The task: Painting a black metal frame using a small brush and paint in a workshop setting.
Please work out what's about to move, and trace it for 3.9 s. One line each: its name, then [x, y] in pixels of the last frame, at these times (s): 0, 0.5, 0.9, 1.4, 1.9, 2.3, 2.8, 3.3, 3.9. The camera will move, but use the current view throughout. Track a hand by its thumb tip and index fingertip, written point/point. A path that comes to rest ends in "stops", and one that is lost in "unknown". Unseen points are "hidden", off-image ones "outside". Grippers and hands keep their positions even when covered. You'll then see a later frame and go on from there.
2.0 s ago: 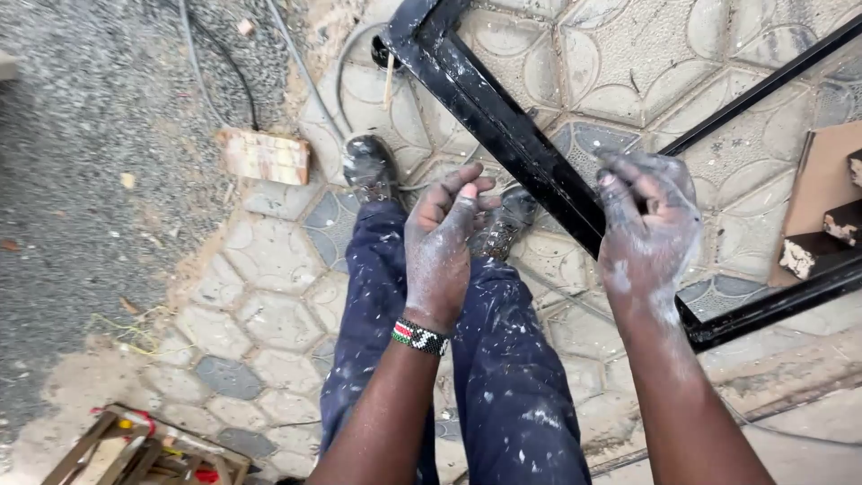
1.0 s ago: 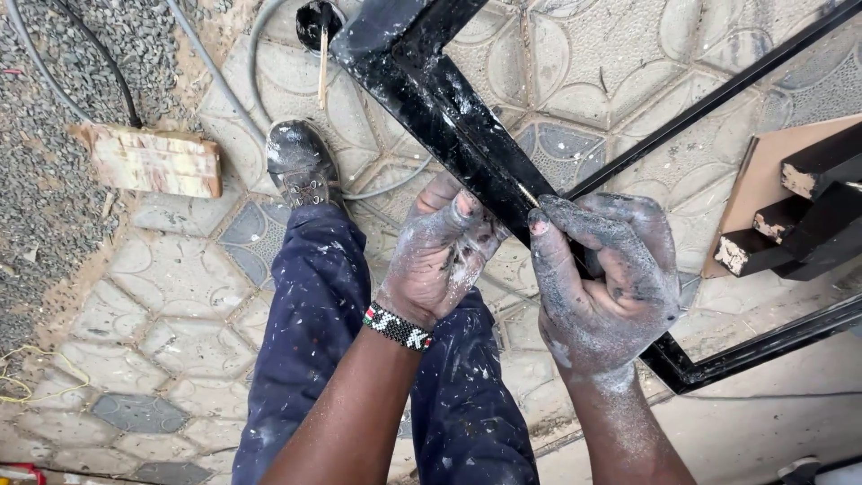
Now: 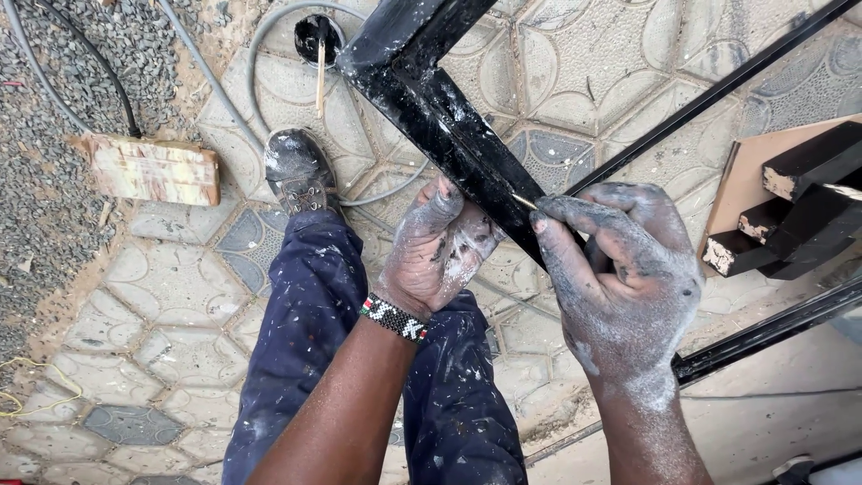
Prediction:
black metal frame: [496, 175] [499, 178] [511, 189] stops
small thin wooden brush: [525, 202] [526, 197] [544, 189] [567, 178] [565, 168] [564, 160] [573, 183] [578, 177] [585, 168]
left hand: [455, 185]/[486, 163] [460, 182]/[491, 164] [459, 183]/[496, 169] [463, 184]/[498, 169] [460, 185]/[496, 162] [461, 186]/[497, 169] [462, 185]/[500, 170] [461, 182]/[499, 164] [460, 183]/[483, 181]
right hand: [547, 212]/[553, 206] [551, 206]/[556, 202] [570, 172]/[574, 163] [512, 183]/[533, 161] [552, 159]/[556, 145] [526, 180]/[539, 169] [540, 202]/[534, 187] [524, 186]/[541, 171] [555, 195]/[560, 178]

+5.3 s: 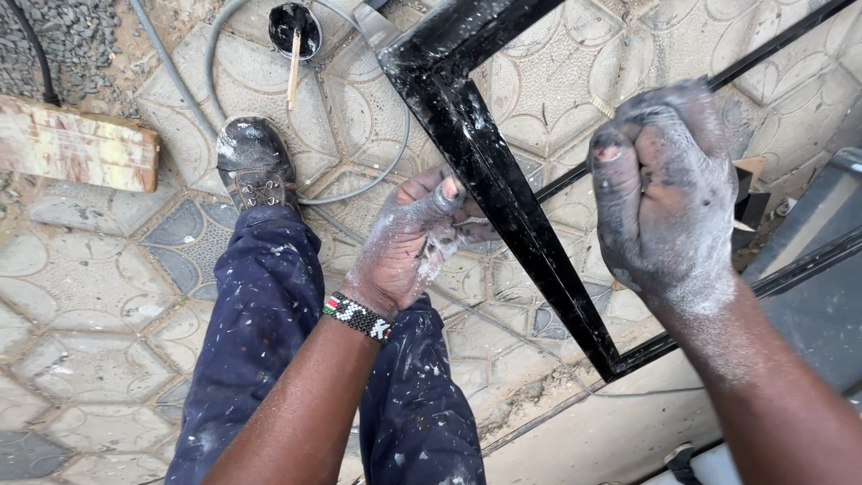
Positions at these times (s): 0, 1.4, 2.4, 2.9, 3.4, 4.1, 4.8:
black metal frame: [509, 202] [544, 269] [531, 248] [526, 256] [521, 250] [528, 247] [511, 243]
left hand: [456, 189]/[475, 194] [518, 239]/[505, 215] [500, 206]/[501, 191] [505, 215]/[486, 184] [497, 203]/[495, 190] [509, 209]/[523, 187] [493, 215]/[499, 182]
right hand: [612, 138]/[607, 147] [610, 225]/[604, 201] [607, 218]/[609, 201] [600, 217]/[601, 204] [585, 207]/[584, 226] [586, 205]/[583, 224] [574, 202]/[564, 226]

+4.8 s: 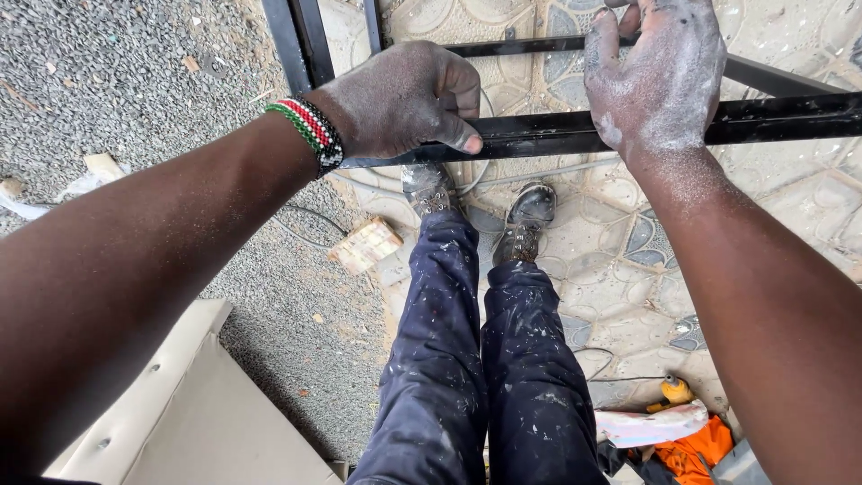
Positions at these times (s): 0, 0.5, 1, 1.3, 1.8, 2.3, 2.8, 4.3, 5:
black metal frame: [545, 135] [552, 138] [553, 139] [555, 138] [553, 139] [558, 138] [549, 136] [576, 132] [573, 130]
left hand: [479, 153]/[460, 134] [494, 124]/[456, 114] [464, 128]/[472, 142] [484, 111]/[498, 110] [460, 140]/[482, 137] [483, 112]/[493, 117] [469, 99]/[503, 52] [543, 129]/[522, 119] [533, 85]/[522, 101]
right hand: [610, 16]/[626, 42] [609, 21]/[627, 44] [615, 22]/[625, 48] [608, 25]/[603, 16] [603, 22]/[616, 59] [605, 23]/[604, 14] [606, 19]/[609, 22] [593, 13]/[615, 24] [596, 13]/[616, 16]

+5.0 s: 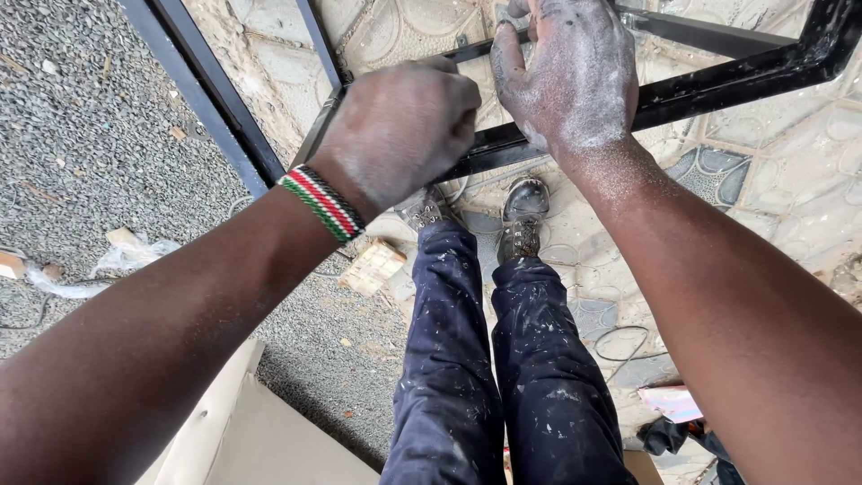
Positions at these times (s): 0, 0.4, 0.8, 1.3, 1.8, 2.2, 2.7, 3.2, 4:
left hand: [460, 111]/[454, 127] [491, 153]/[489, 158] [455, 133]/[472, 120] [474, 158]/[497, 158] [488, 142]/[484, 140] [433, 129]/[426, 128] [473, 86]/[443, 116] [467, 129]/[457, 133] [481, 156]/[470, 139]
right hand: [508, 28]/[530, 26] [504, 34]/[528, 28] [504, 33]/[525, 20] [500, 29]/[526, 28] [503, 25]/[533, 56] [501, 23]/[533, 37] [502, 10]/[532, 41] [517, 13]/[533, 42] [545, 35]/[550, 19]

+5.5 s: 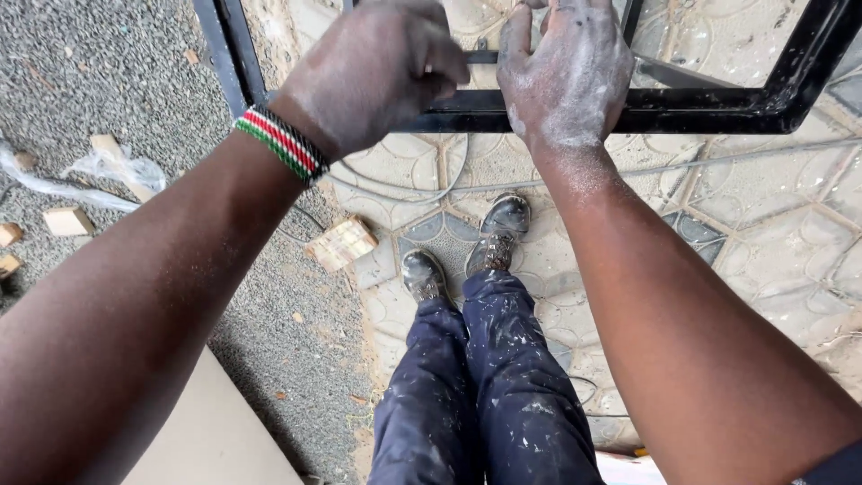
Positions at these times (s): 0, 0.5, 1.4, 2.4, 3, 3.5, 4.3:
left hand: [445, 87]/[456, 90] [438, 119]/[442, 117] [436, 47]/[412, 42] [437, 90]/[440, 93] [446, 36]/[419, 39] [462, 112]/[451, 105] [449, 97]/[434, 90]
right hand: [527, 6]/outside [539, 12]/[546, 43] outside/[564, 15] [539, 16]/[555, 23] [533, 12]/[550, 22] [536, 9]/[552, 32] [534, 10]/[552, 22]

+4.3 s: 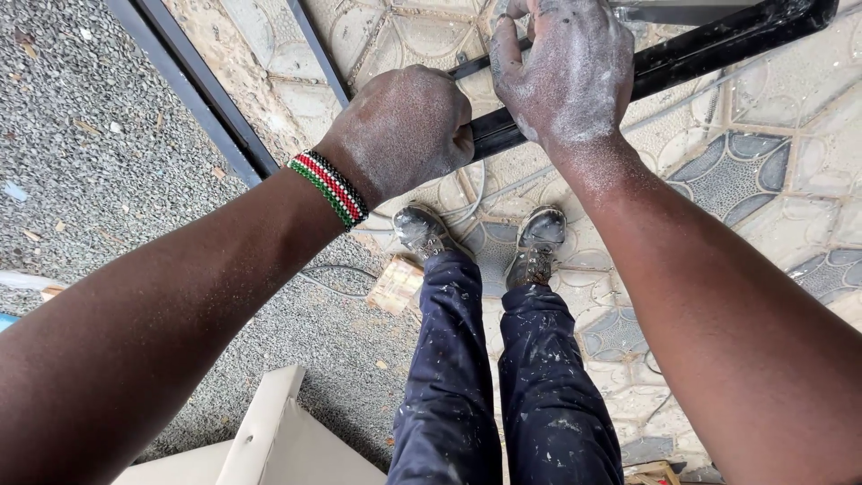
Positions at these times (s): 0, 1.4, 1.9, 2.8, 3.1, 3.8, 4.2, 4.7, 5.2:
left hand: [457, 129]/[439, 128] [474, 132]/[458, 108] [460, 129]/[438, 133] [461, 144]/[462, 148] [474, 128]/[465, 137] [472, 74]/[439, 105] [484, 132]/[467, 133] [468, 100]/[464, 71] [486, 117]/[456, 121]
right hand: [507, 19]/[528, 21] [508, 14]/[531, 36] [506, 13]/[529, 38] [509, 17]/[530, 38] [510, 18]/[536, 40] [512, 22]/[530, 41] [510, 25]/[527, 47] [509, 16]/[539, 50] [510, 20]/[512, 19]

